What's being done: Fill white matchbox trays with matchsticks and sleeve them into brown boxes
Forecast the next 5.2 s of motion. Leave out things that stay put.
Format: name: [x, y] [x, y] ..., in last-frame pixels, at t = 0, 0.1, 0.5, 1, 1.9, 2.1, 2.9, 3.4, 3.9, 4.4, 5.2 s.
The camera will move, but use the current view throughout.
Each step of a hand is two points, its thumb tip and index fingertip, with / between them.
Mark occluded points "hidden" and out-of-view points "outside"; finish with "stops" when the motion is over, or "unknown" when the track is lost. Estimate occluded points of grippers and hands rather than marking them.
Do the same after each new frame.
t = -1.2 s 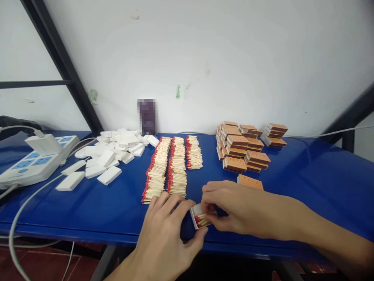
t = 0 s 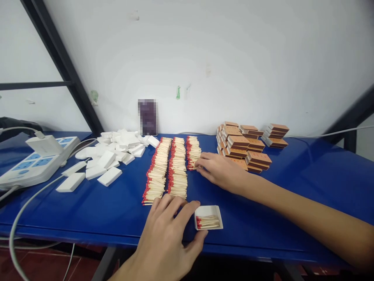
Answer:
small bunch of red-tipped matchsticks: hidden hidden [195, 171] [197, 173] [197, 174] [197, 174] [197, 176] [198, 180] stops
right hand: [198, 167]/[198, 170] [198, 167]/[199, 171] [199, 171]/[199, 174] [204, 172]/[198, 173] [200, 166]/[201, 168] [201, 170]/[201, 172] [202, 176]/[202, 179] [201, 174]/[201, 178] [201, 175]/[202, 180] [199, 170]/[197, 175] [210, 170]/[204, 172]

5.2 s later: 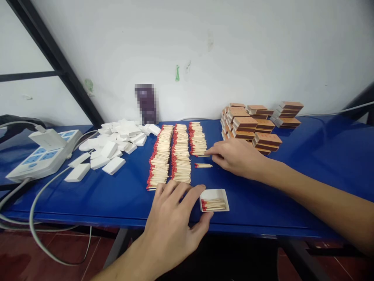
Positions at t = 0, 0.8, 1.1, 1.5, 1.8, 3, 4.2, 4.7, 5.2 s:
right hand: [213, 155]/[207, 157] [209, 155]/[201, 158] [209, 158]/[203, 160] [207, 159]/[205, 162] [206, 158]/[206, 162] [205, 157]/[201, 159] [202, 161]/[200, 156] [202, 156]/[201, 158] [204, 156]/[205, 160]

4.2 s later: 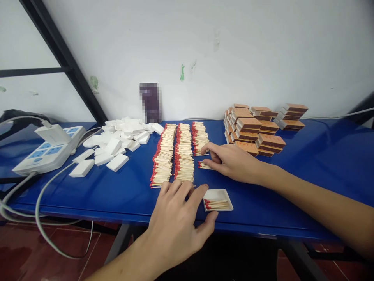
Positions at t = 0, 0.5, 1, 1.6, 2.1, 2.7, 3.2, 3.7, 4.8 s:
right hand: [204, 160]/[202, 155] [205, 155]/[203, 157] [207, 155]/[207, 160] [203, 152]/[202, 157] [205, 154]/[203, 158] [205, 154]/[206, 159] [207, 155]/[209, 159] [204, 156]/[199, 158] [206, 162]/[199, 163]

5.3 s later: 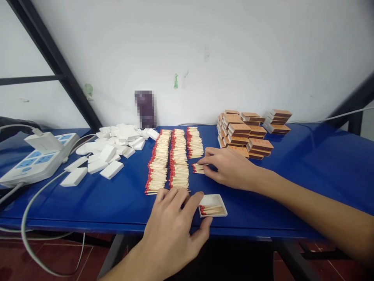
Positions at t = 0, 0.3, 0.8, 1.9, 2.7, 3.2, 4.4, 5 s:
small bunch of red-tipped matchsticks: [200, 169] [200, 169] [201, 168] [204, 170] [206, 170] [208, 187] [207, 205] [208, 204]
right hand: [203, 165]/[198, 166] [203, 165]/[196, 166] [199, 170]/[199, 170] [204, 169]/[201, 172] [209, 171]/[202, 173] [210, 190]/[204, 192] [209, 206]/[213, 209] [213, 208]/[217, 211]

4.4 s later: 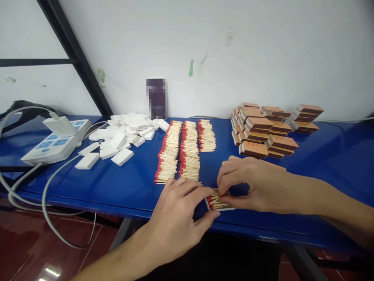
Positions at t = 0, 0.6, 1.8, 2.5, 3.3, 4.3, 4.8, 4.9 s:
left hand: [215, 209]/[218, 195] [215, 210]/[217, 198] [213, 210]/[224, 196] [213, 209]/[222, 200] [213, 208]/[221, 202] stops
right hand: [220, 200]/[224, 203] [224, 203]/[227, 206] [210, 150]/[208, 153] [214, 156]/[214, 160] [211, 151]/[209, 156] [213, 156]/[214, 161] [213, 150]/[207, 154] [212, 152]/[209, 156]

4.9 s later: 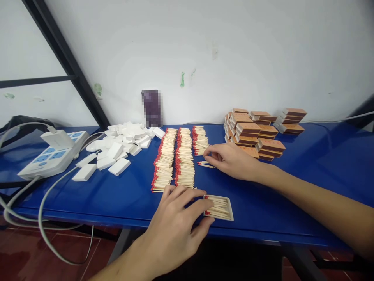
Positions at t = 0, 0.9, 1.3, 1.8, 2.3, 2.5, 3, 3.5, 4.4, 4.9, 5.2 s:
right hand: [206, 158]/[205, 162] [215, 163]/[214, 166] [213, 165]/[208, 167] [210, 167]/[202, 165] [209, 171]/[197, 163] [210, 170]/[198, 163] [205, 166]/[201, 164] [207, 161]/[204, 164] [208, 157]/[206, 163] [205, 155]/[205, 161] [204, 156]/[202, 161]

